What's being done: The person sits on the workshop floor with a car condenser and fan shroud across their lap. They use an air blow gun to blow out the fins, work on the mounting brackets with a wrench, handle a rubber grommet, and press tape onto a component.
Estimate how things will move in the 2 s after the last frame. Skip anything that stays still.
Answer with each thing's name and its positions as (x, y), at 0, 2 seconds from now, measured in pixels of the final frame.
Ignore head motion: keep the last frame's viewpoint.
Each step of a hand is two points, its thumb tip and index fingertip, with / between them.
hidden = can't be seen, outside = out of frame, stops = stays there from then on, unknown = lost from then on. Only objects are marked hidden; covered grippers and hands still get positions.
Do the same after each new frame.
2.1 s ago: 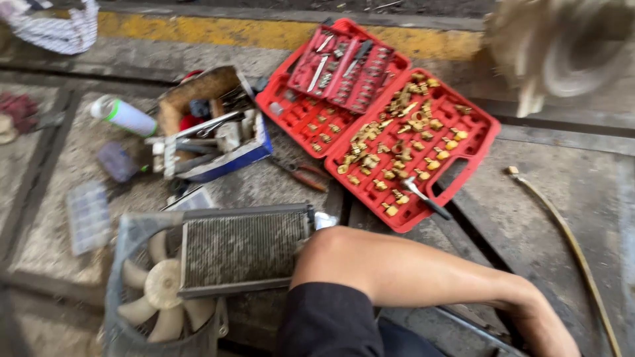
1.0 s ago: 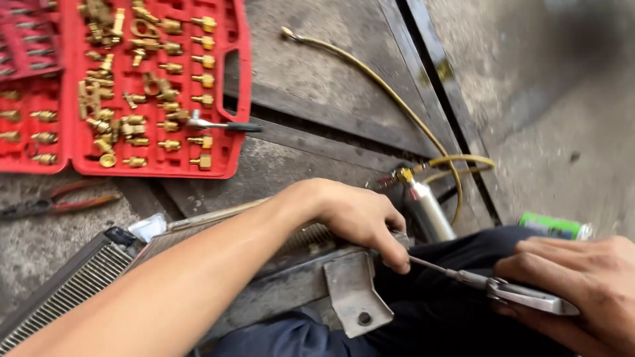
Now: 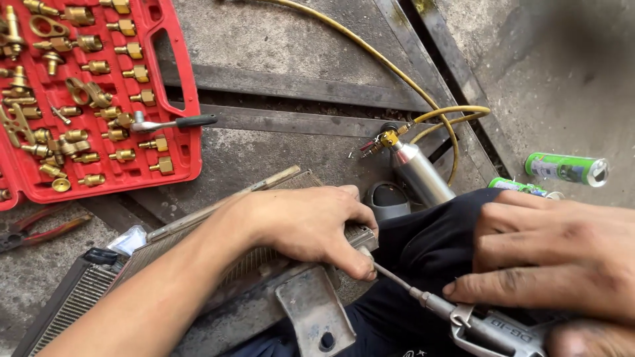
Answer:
metal air blow gun: (486, 329) (459, 314)
car condenser with metal brackets: (253, 288) (227, 263)
left hand: (362, 277)/(367, 240) (375, 293)/(374, 250)
right hand: outside/(457, 290) (509, 302)/(471, 295)

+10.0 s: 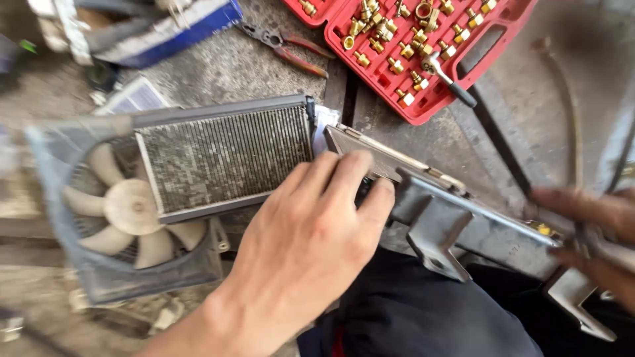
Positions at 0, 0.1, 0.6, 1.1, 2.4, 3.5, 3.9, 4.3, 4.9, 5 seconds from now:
metal air blow gun: (595, 243) (569, 210) (518, 200) (514, 200) (503, 193) (504, 194) (502, 193) (502, 197) (506, 184) (505, 181)
car condenser with metal brackets: (471, 223) (490, 229) (515, 214) (507, 215) (495, 216) (497, 221) stops
wad of black tape: (365, 188) hidden hidden hidden hidden hidden (370, 175) (370, 175) (380, 166) (380, 169)
left hand: (364, 214)/(375, 183) (375, 217)/(386, 189) (404, 180)/(411, 158) (401, 177)/(396, 160) (396, 169)/(383, 174) (400, 192)/(404, 173) (351, 159)/(345, 165) (347, 198)/(350, 200) (362, 182)/(378, 169) (363, 186)/(383, 176)
right hand: (555, 247)/(537, 193) (544, 225)/(533, 175) (509, 215)/(494, 168) (514, 223)/(489, 172) (501, 211)/(477, 173) (494, 212)/(475, 174) (496, 209)/(476, 170) (486, 212)/(473, 176) (483, 198)/(473, 168) (484, 196)/(472, 164)

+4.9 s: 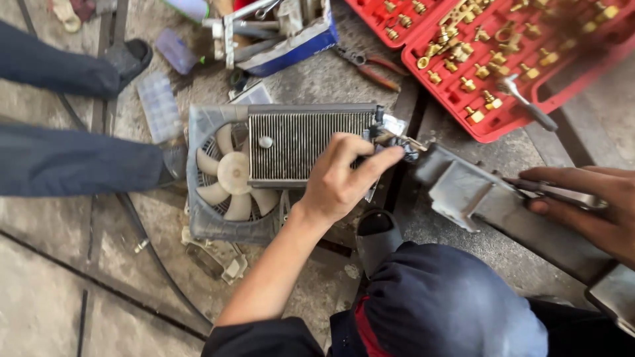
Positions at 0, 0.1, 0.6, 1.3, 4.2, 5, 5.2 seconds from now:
metal air blow gun: (561, 194) (564, 193) (577, 196) (572, 198) hidden hidden hidden
car condenser with metal brackets: (526, 223) (526, 223) (526, 223) (526, 223) (468, 200) (473, 204) (478, 211)
wad of black tape: (401, 148) (399, 149) (370, 52) hidden hidden hidden hidden
left hand: (386, 161)/(395, 147) (385, 164)/(397, 153) (338, 49)/(335, 50) (381, 118)/(402, 112) (396, 145)/(407, 128) (392, 137)/(401, 125) (389, 136)/(399, 125)

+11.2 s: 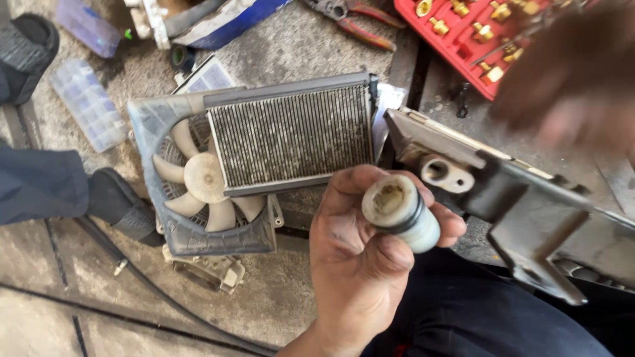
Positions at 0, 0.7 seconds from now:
white plastic plug with black O-rings: (400, 212) (445, 234)
left hand: (393, 257)/(390, 189) (476, 292)/(411, 207)
right hand: (601, 166)/(560, 138) (489, 217)/(459, 194)

